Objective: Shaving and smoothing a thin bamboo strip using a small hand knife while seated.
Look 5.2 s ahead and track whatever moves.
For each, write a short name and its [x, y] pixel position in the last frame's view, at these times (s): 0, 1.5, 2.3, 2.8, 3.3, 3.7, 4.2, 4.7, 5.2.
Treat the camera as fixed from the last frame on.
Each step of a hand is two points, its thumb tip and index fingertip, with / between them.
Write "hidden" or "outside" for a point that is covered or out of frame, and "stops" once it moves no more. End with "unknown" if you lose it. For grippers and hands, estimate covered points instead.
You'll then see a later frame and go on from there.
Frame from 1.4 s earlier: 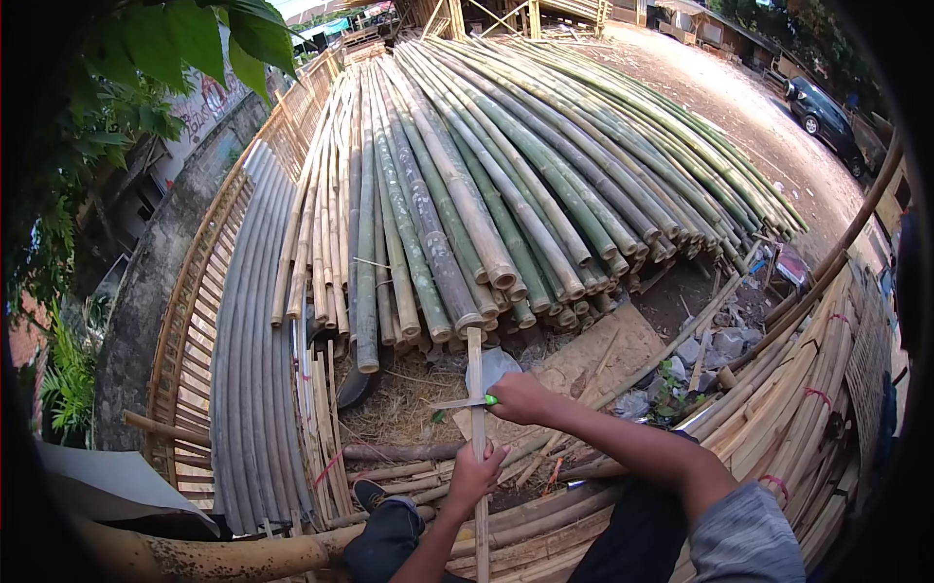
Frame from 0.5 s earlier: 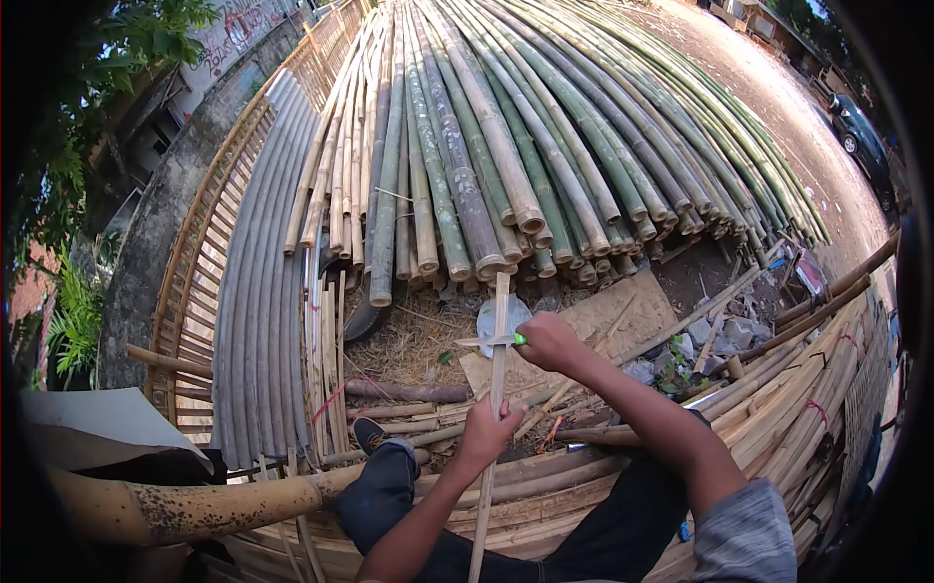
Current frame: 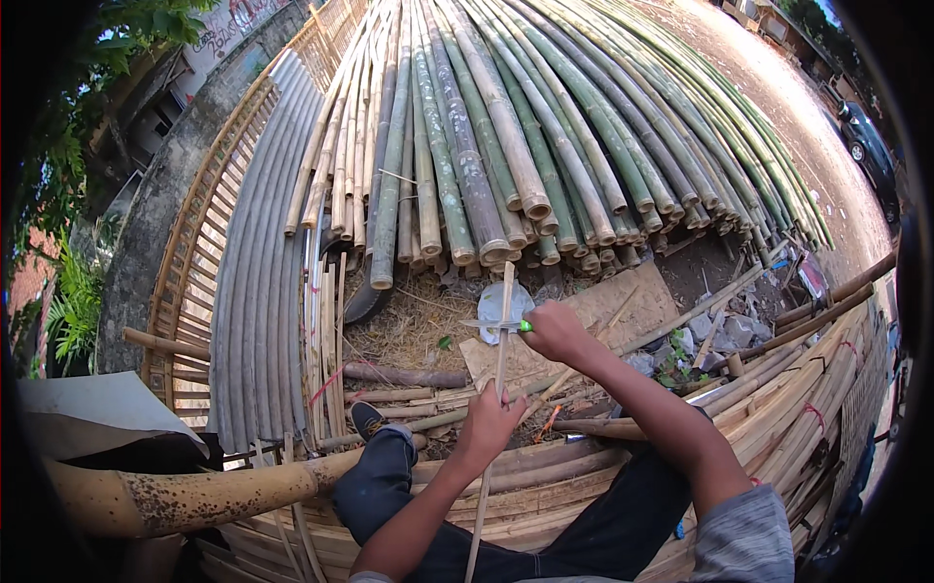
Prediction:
small knife with green handle: [509, 325] [530, 292] [510, 317] [558, 274] [516, 322] [516, 321] [522, 311] [534, 300] [548, 281]
left hand: [523, 398]/[502, 404] [528, 407]/[507, 410] [527, 403]/[507, 408] [498, 355]/[510, 380] [513, 358]/[514, 372] [528, 380]/[517, 386] [529, 387]/[513, 391] [532, 392]/[519, 398] [540, 393]/[525, 396]
right hand: [524, 328]/[534, 330] [541, 302]/[549, 307] [529, 323]/[538, 323] [556, 284]/[565, 290] [527, 324]/[539, 325] [524, 329]/[534, 330] [527, 319]/[537, 318] [531, 307]/[540, 314] [547, 295]/[558, 298]

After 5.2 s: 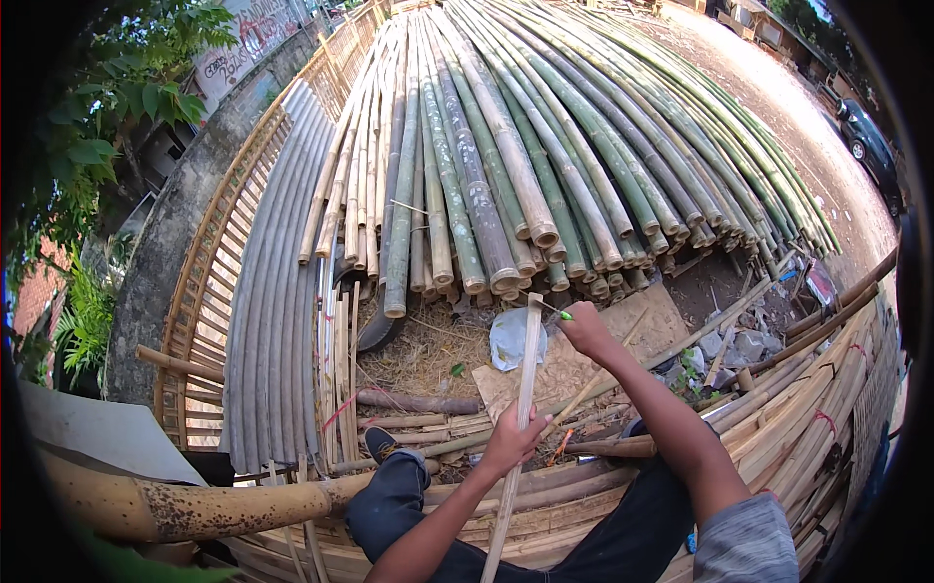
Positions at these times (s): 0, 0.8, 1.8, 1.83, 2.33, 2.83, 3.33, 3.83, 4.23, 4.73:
thin bamboo strip: [520, 434] [507, 444] [511, 431] [512, 432] [514, 443] [511, 449] [504, 439] [496, 432] [487, 441] [495, 444]
small knife with green handle: [555, 309] [532, 336] [530, 350] [534, 343] [544, 318] [547, 316] [591, 297] [537, 305] [515, 343] [524, 323]
left hand: [548, 415]/[533, 418] [536, 391]/[523, 396] [538, 394]/[527, 400] [540, 395]/[529, 401] [537, 406]/[521, 408] [539, 416]/[520, 419] [531, 409]/[519, 419] [492, 372]/[510, 399] [487, 366]/[512, 380] [494, 369]/[513, 380]
right hand: [553, 322]/[564, 324] [533, 346]/[547, 347] [535, 357]/[547, 357] [540, 348]/[551, 350] [547, 331]/[557, 336] [554, 331]/[563, 334] [589, 306]/[597, 314] [519, 329]/[521, 323] [504, 356]/[513, 351] [510, 345]/[521, 352]

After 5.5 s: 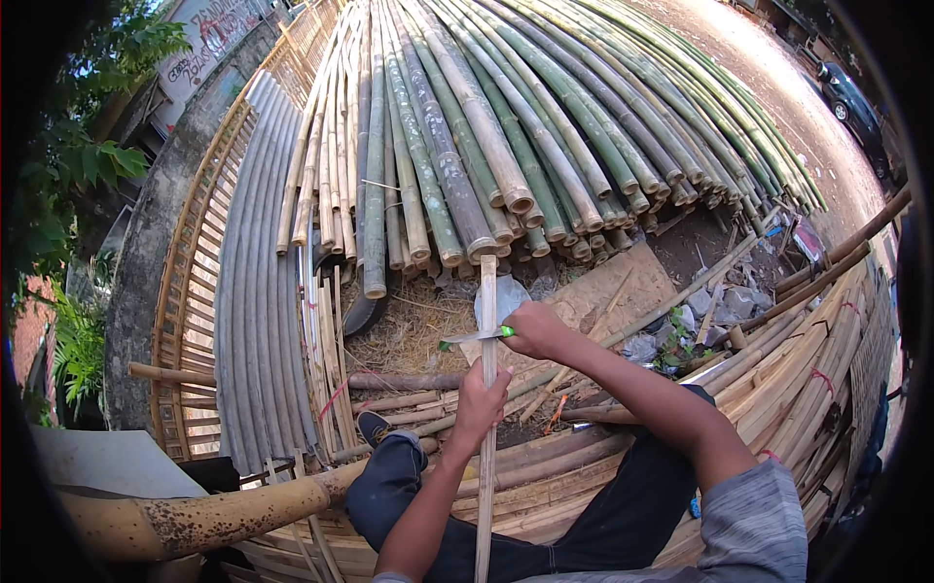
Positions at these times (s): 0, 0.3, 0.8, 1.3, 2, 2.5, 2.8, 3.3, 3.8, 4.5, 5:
thin bamboo strip: [489, 412] [492, 417] [496, 417] [491, 407] [493, 415] [520, 422] [488, 408] [496, 416] [477, 407] [503, 417] [499, 413]
small knife with green handle: [492, 334] [504, 320] [510, 293] [522, 285] [500, 331] [543, 277] [545, 271] [507, 331] [500, 311] [526, 292] [506, 325]
left hand: [512, 371]/[501, 377] [515, 380]/[504, 388] [524, 383]/[513, 391] [505, 350]/[500, 365] [509, 365]/[505, 381] [536, 385]/[530, 397] [503, 353]/[502, 369] [527, 378]/[509, 387] [482, 348]/[483, 368] [526, 368]/[520, 383] [497, 349]/[511, 374]
right hand: [504, 329]/[517, 329] [512, 319]/[523, 323] [519, 303]/[528, 306] [516, 294]/[532, 303] [511, 331]/[521, 332] [551, 280]/[559, 286] [540, 279]/[550, 287] [520, 312]/[529, 315] [512, 318]/[523, 313] [525, 300]/[540, 302] [513, 330]/[524, 327]

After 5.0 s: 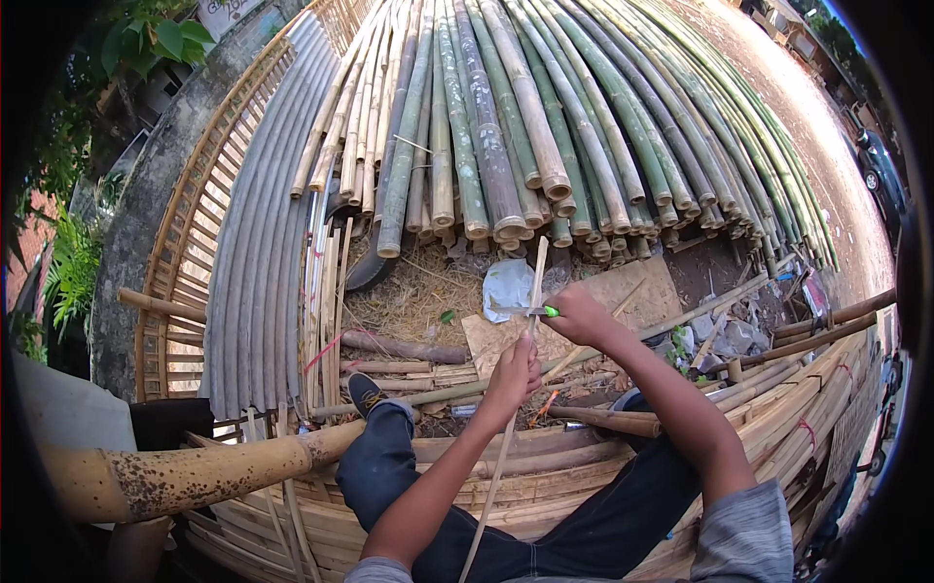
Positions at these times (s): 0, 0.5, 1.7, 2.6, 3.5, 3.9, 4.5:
thin bamboo strip: [515, 401] [510, 409] [525, 409] [515, 410] [518, 387] [515, 388] [558, 395]
small knife with green handle: [536, 310] [547, 286] [559, 289] [534, 313] [553, 278] [553, 280] [598, 263]
left hand: [526, 334]/[535, 362] [526, 350]/[524, 372] [557, 362]/[543, 383] [519, 346]/[534, 373] [544, 369]/[529, 376] [544, 373]/[527, 379] [576, 383]/[560, 391]
right hand: [543, 317]/[553, 316] [556, 298]/[564, 302] [558, 295]/[567, 300] [543, 316]/[553, 317] [551, 292]/[560, 296] [551, 296]/[559, 297] [596, 269]/[602, 276]

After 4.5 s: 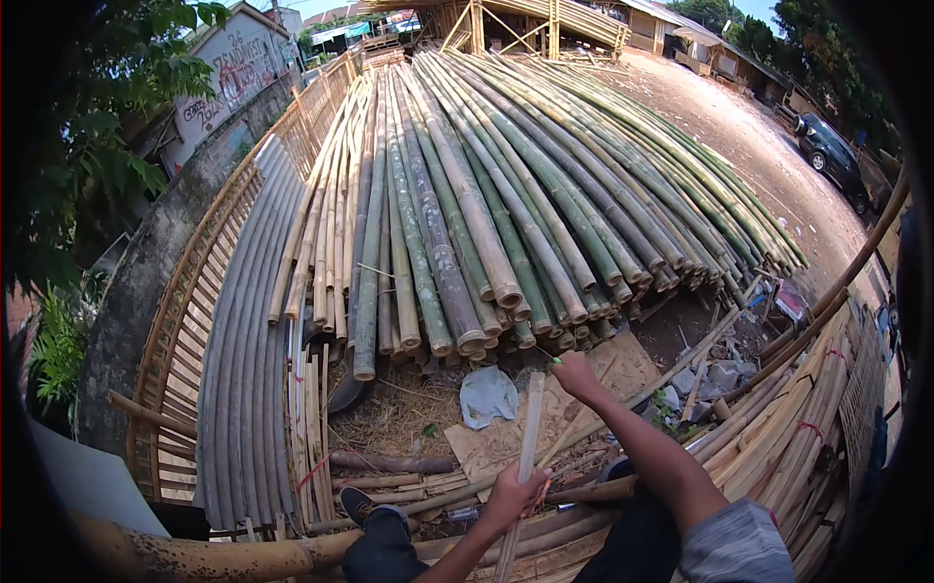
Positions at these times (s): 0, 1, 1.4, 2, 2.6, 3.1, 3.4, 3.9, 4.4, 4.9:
thin bamboo strip: [524, 478] [486, 478] [487, 483] [484, 484] [489, 492] [488, 495] [486, 500] [484, 498] [480, 499] [478, 490]
small knife with green handle: [550, 357] [516, 378] [513, 381] [497, 402] [522, 369] [509, 359] [502, 374] [505, 372] [489, 427] [490, 418]
left hand: [538, 465]/[526, 475] [507, 449]/[499, 457] [508, 444]/[496, 453] [504, 444]/[492, 453] [508, 458]/[497, 463] [505, 441]/[499, 449] [493, 431]/[500, 439] [491, 431]/[498, 440] [496, 439]/[495, 447] [481, 435]/[486, 455]
right hand: [548, 363]/[557, 368] [516, 388]/[526, 392] [512, 394]/[522, 396] [500, 406]/[510, 409] [524, 387]/[534, 391] [492, 383]/[504, 386] [489, 398]/[500, 400] [493, 400]/[501, 401] [499, 426]/[510, 424] [497, 416]/[508, 417]

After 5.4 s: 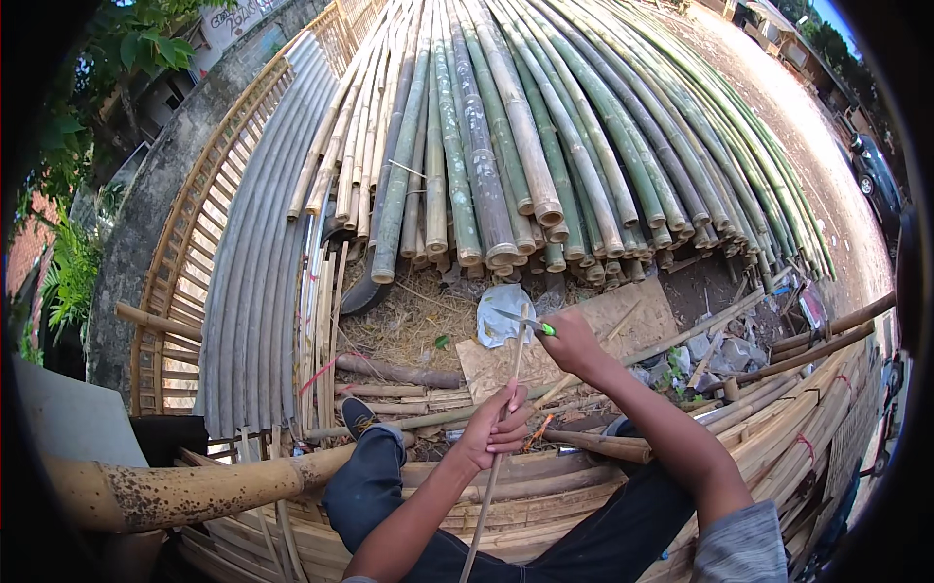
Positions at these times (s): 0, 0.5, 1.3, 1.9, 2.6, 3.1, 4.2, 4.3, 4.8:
small knife with green handle: [533, 324] [528, 328] [512, 348] [574, 294] [521, 335] [530, 317] [509, 339] [521, 335] [518, 326]
left hand: [507, 379]/[508, 409] [506, 382]/[509, 410] [503, 384]/[505, 413] [515, 361]/[514, 394] [510, 375]/[509, 402] [512, 370]/[510, 397] unknown
right hand: [534, 332]/[542, 338] [529, 342]/[539, 345] [529, 343]/[537, 345] [553, 314]/[560, 328] [525, 346]/[533, 349] [532, 331]/[540, 338] [523, 341]/[533, 345] [528, 338]/[539, 344] [530, 327]/[542, 331]

